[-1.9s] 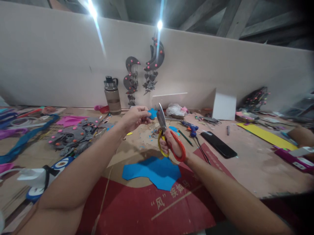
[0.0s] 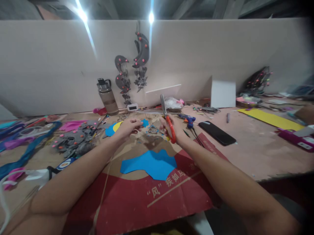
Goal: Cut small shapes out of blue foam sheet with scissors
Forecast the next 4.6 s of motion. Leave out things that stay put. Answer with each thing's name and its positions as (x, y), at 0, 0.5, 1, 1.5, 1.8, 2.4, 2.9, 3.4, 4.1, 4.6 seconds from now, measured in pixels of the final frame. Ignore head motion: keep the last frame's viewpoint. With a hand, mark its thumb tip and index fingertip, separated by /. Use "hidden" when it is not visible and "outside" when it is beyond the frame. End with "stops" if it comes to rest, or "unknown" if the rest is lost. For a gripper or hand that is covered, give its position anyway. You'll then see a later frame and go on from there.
scissors with red and yellow handles: (167, 121) (159, 129) (165, 134) (155, 149) (154, 150) stops
small blue foam star: (145, 123) (139, 125) (135, 123) (134, 123) (137, 123) (140, 126) (139, 127) (141, 132) stops
left hand: (145, 122)/(142, 125) (137, 125)/(136, 128) (134, 122)/(134, 126) (136, 124)/(133, 125) (136, 124)/(136, 127) (141, 128)/(139, 130) (139, 127)/(136, 128) (139, 131)/(139, 130) (136, 128)/(138, 126) (138, 128)/(138, 127)
right hand: (158, 118)/(162, 120) (152, 132)/(156, 126) (158, 139)/(160, 132) (158, 155)/(155, 149) (160, 157)/(149, 147) (156, 156)/(152, 149) (158, 156)/(150, 146) (158, 132)/(156, 128) (175, 140)/(173, 142) (165, 131)/(166, 133)

